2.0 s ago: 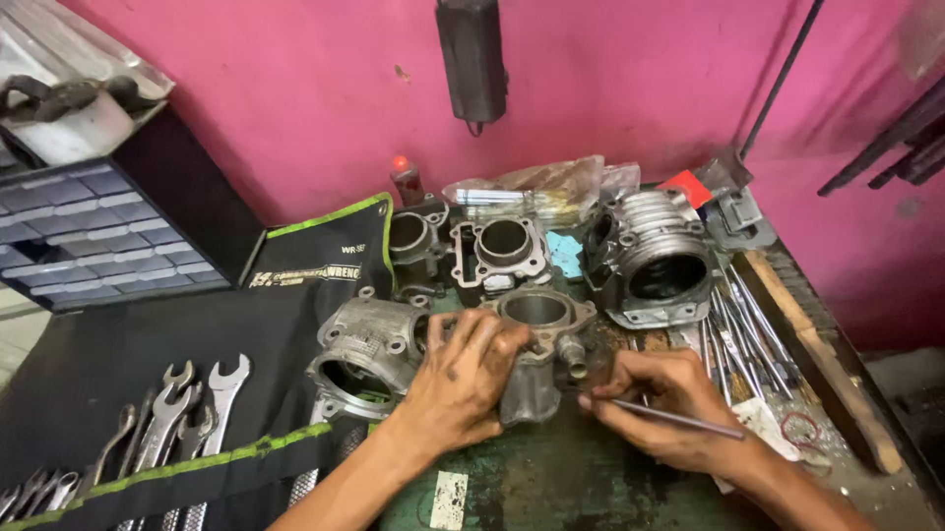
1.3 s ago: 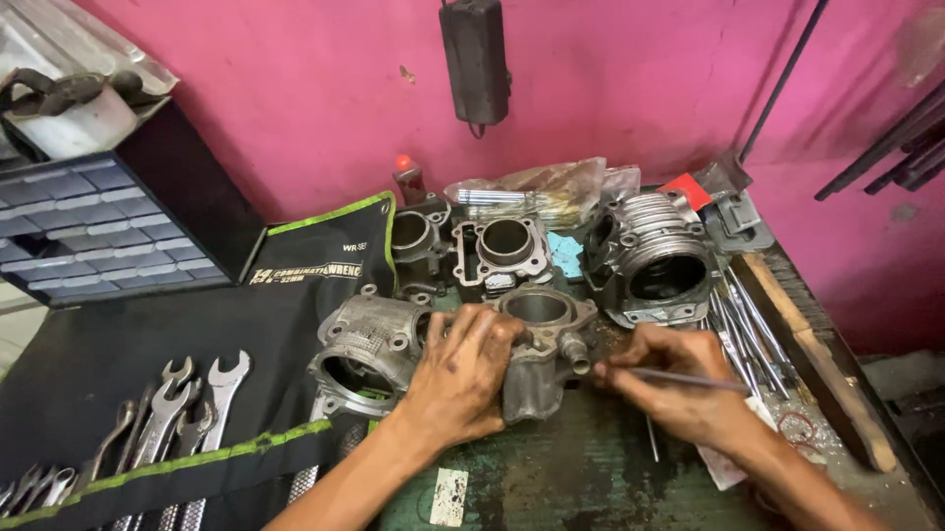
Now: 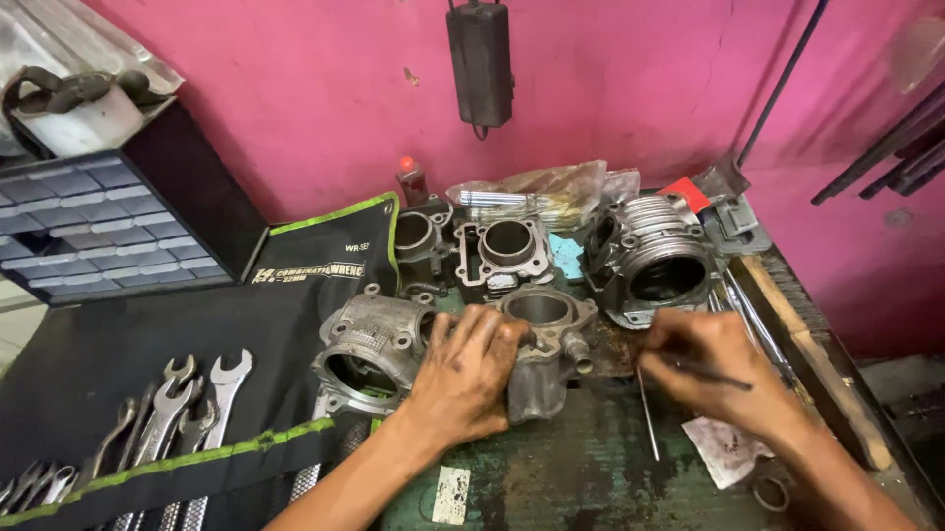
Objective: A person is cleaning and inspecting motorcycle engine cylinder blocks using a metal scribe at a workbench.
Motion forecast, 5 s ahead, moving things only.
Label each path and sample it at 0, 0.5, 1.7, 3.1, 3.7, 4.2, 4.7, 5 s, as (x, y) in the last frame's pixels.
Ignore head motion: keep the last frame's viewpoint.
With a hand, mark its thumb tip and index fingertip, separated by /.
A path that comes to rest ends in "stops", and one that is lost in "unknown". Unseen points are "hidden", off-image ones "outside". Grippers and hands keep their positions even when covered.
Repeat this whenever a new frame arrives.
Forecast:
thin metal scribe: (691, 370) (714, 348) (718, 336) (716, 351) (685, 390) (681, 352) (687, 350) (700, 351)
left hand: (512, 409)/(519, 325) (513, 420)/(527, 322) (512, 426)/(524, 326) (540, 410)/(526, 316) (539, 405)/(523, 306) (549, 406)/(511, 305) (556, 394)/(507, 302) (553, 395)/(509, 301)
right hand: (644, 360)/(652, 363) (646, 336)/(659, 338) (642, 334)/(660, 334) (646, 358)/(645, 336) (609, 409)/(612, 399) (610, 371)/(617, 362) (612, 365)/(616, 358) (618, 365)/(631, 358)

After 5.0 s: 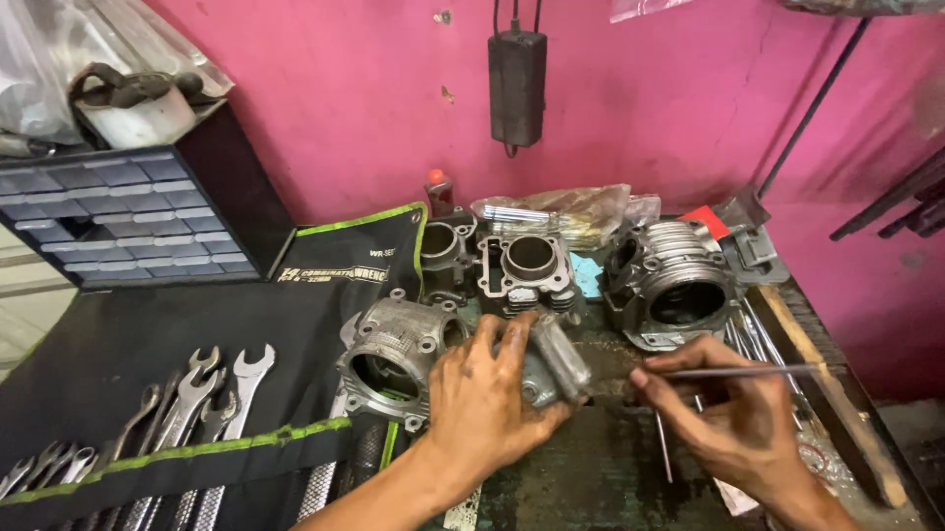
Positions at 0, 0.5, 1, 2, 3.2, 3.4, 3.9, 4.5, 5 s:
grey metal cylinder block: (546, 361) (545, 362) (547, 364) (541, 366) (550, 374) (548, 377) (541, 372) (547, 377) (553, 385)
thin metal scribe: (718, 372) (726, 374) (720, 363) (706, 359) (712, 362) (705, 375) (697, 369) (717, 386) (695, 394)
left hand: (569, 407)/(530, 312) (562, 410)/(526, 312) (563, 406)/(527, 312) (566, 417)/(524, 319) (568, 428)/(531, 324) (570, 428)/(533, 325) (563, 427)/(522, 319) (565, 426)/(530, 322) (564, 444)/(543, 334)
right hand: (636, 381)/(649, 375) (646, 366)/(654, 359) (637, 378)/(645, 369) (640, 381)/(653, 372) (643, 366)/(653, 365) (631, 392)/(642, 384) (623, 394)/(634, 386) (630, 403)/(644, 387) (630, 397)/(630, 386)

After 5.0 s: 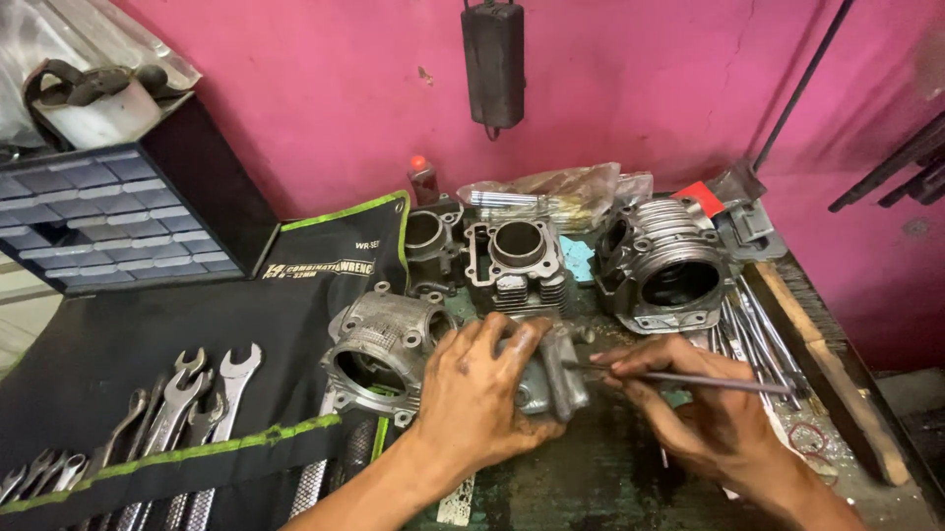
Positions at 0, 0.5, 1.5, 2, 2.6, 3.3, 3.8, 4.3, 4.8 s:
grey metal cylinder block: (545, 373) (544, 377) (539, 367) (527, 352) (532, 334) (586, 340) (583, 340) (555, 341) (557, 342)
thin metal scribe: (688, 379) (674, 402) (673, 387) (718, 340) (716, 335) (685, 314) (670, 311) (653, 309) (653, 331)
left hand: (558, 433)/(533, 322) (553, 433)/(549, 318) (549, 431)/(554, 298) (517, 413)/(535, 290) (519, 386)/(503, 279) (584, 379)/(593, 282) (579, 376)/(592, 287) (557, 383)/(581, 297) (556, 393)/(555, 324)
right hand: (622, 384)/(622, 373) (630, 416)/(618, 411) (619, 388)/(606, 385) (639, 354)/(649, 332) (644, 352)/(649, 334) (653, 335)/(638, 312) (631, 352)/(639, 342) (607, 337)/(601, 327) (611, 343)/(605, 338)

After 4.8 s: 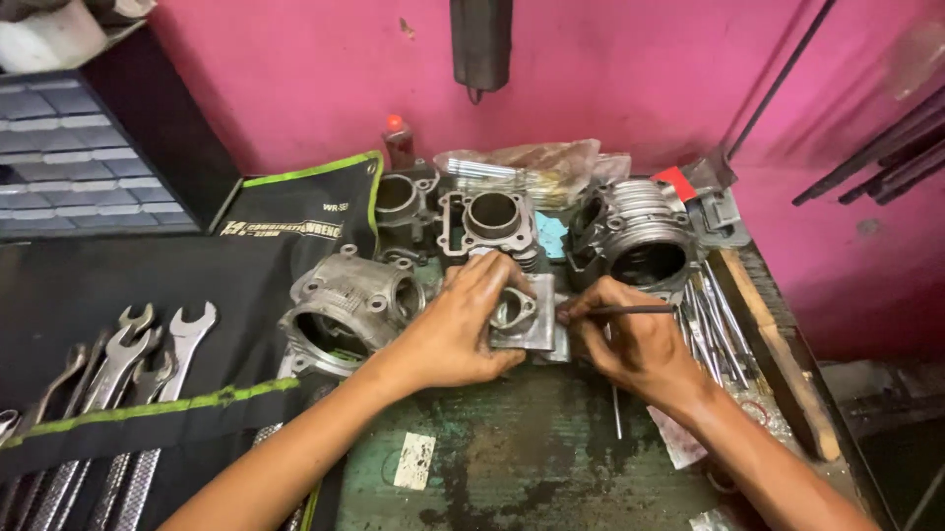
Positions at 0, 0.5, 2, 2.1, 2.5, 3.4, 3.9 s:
right hand: (575, 319)/(570, 314) (576, 337)/(571, 331) (566, 351)/(560, 342) (574, 349)/(569, 340) (570, 329)/(565, 327) (571, 342)/(564, 337) (566, 348)/(561, 343)

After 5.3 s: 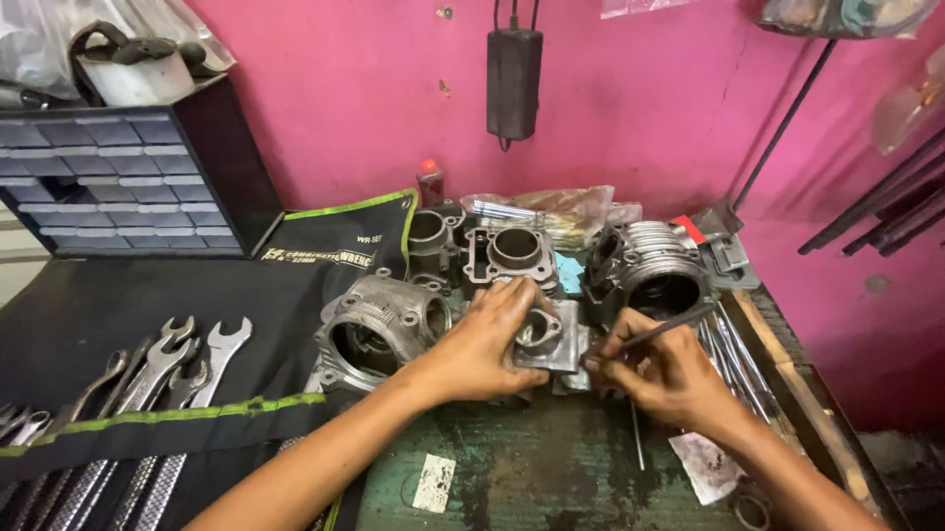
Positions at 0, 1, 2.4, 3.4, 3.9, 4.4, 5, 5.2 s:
grey metal cylinder block: (545, 339) (547, 341) (544, 344) (543, 358) (520, 355) stops
thin metal scribe: (653, 332) (678, 348) (701, 319) (687, 332) (661, 332) (642, 340) (643, 338) (647, 346)
left hand: (541, 386)/(544, 316) (542, 385)/(546, 318) (537, 388)/(546, 316) (511, 333)/(558, 306) (493, 321)/(544, 292) (480, 337)/(538, 290) stops
right hand: (605, 370)/(606, 360) (603, 358)/(619, 353) (619, 333)/(635, 317) (611, 369)/(616, 356) (593, 375)/(593, 363) (568, 390)/(568, 377) (563, 377)/(568, 370) (568, 394)/(573, 390)

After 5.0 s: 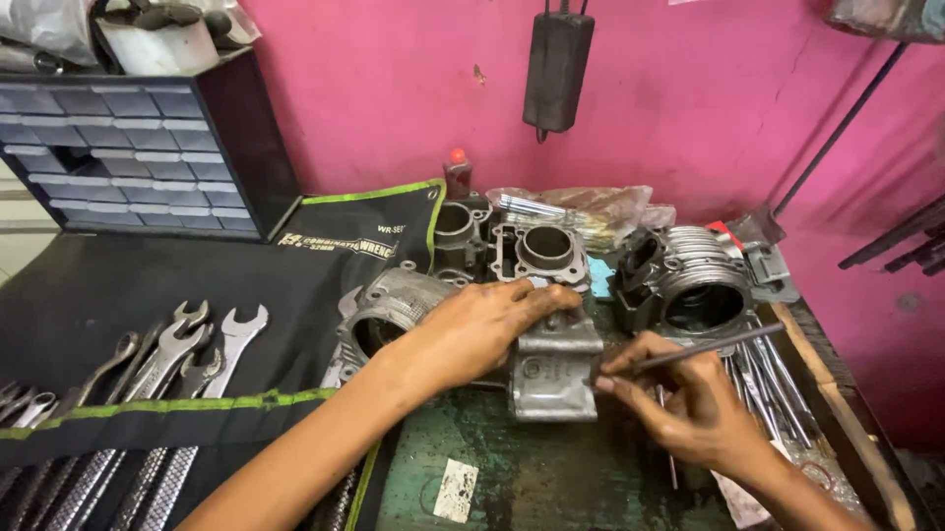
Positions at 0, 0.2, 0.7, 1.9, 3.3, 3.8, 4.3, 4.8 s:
thin metal scribe: (690, 351) (693, 360) (696, 357) (694, 352) (683, 357) (687, 348) (699, 368) (703, 356)
left hand: (503, 338)/(575, 297) (507, 337)/(574, 295) (505, 340)/(574, 292) (503, 326)/(577, 302) (501, 340)/(571, 299) (514, 320)/(579, 298) stops
right hand: (599, 387)/(604, 380) (604, 405)/(609, 402) (609, 396)/(617, 389) (606, 398)/(605, 384) (609, 410)/(615, 398) (610, 397)/(610, 386) (602, 367)/(607, 360) (602, 361)/(610, 350)

